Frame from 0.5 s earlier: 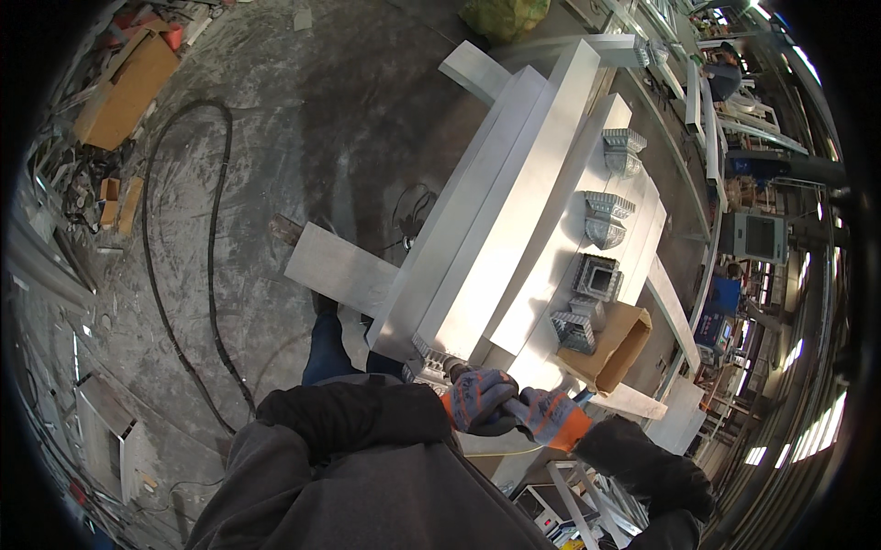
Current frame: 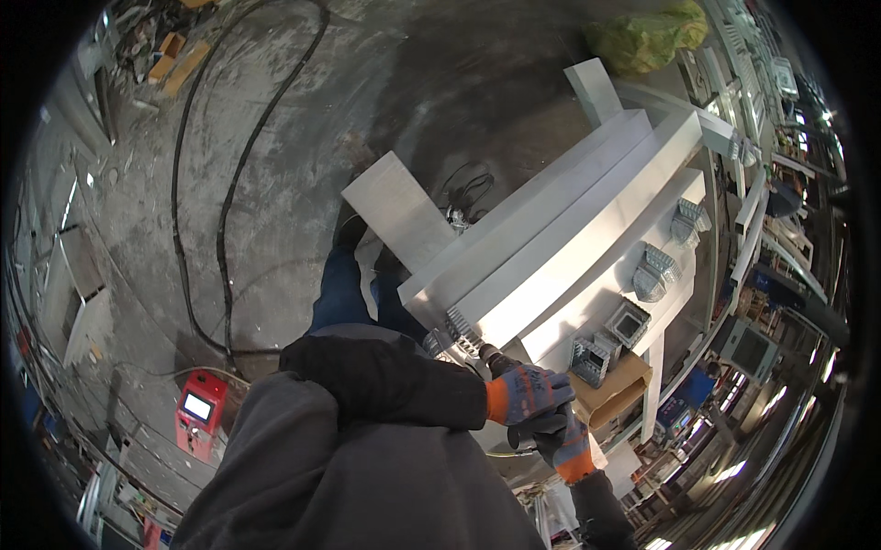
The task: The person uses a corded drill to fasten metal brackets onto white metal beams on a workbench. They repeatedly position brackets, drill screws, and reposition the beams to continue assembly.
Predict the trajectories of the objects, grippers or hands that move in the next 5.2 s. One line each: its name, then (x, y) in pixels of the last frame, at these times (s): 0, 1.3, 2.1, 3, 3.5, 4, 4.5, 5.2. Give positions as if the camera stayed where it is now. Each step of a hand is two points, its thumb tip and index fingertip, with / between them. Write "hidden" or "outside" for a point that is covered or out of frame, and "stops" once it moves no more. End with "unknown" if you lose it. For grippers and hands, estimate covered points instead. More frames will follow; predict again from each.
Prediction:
blue corded drill: (520, 389) (516, 383) (514, 380) (571, 412) (545, 399) (524, 422) (513, 412) (502, 392)
left hand: (557, 420)/(564, 396) (552, 435)/(561, 406) (539, 425)/(554, 393) (451, 337)/(497, 307) (449, 335)/(497, 302) (453, 343)/(502, 311) (458, 341)/(506, 318) (474, 330)/(506, 322)
right hand: (531, 431)/(542, 407) (535, 437)/(542, 412) (532, 434)/(537, 409) (553, 425)/(547, 416) (531, 416)/(527, 403) (502, 446)/(514, 433) (494, 439)/(518, 425) (490, 431)/(525, 400)

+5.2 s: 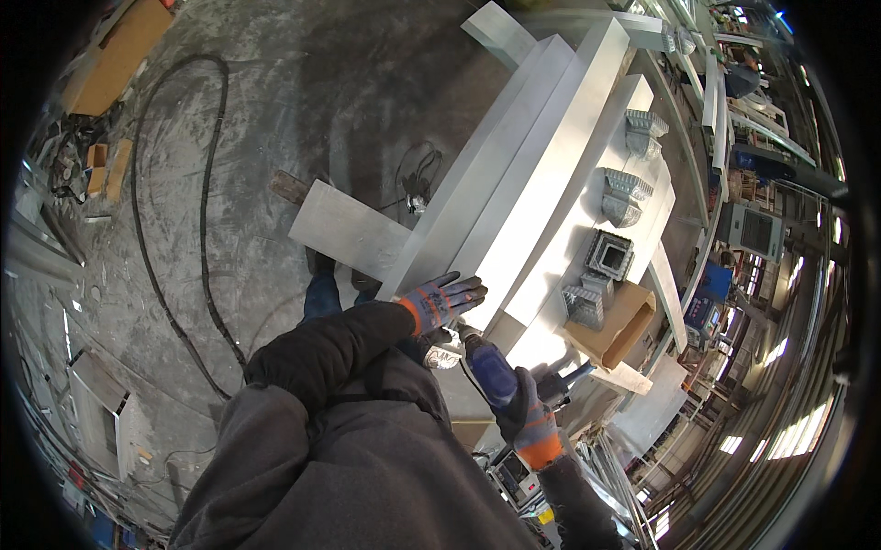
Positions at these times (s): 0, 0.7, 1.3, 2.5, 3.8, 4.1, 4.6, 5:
blue corded drill: (491, 373) (488, 377) (561, 372) (554, 329) stops
left hand: (456, 315)/(484, 296) (454, 312)/(481, 297) (443, 322)/(472, 291) (444, 325)/(453, 289) (439, 324)/(422, 287) (441, 325)/(423, 287) (443, 322)/(425, 285) (438, 320)/(441, 292)
right hand: (497, 409)/(521, 370) (488, 419)/(515, 380) (554, 393)/(542, 380) (596, 305)/(596, 296) (469, 322)/(470, 319) (464, 332)/(467, 326) (460, 330)/(464, 323) (512, 355)/(525, 343)

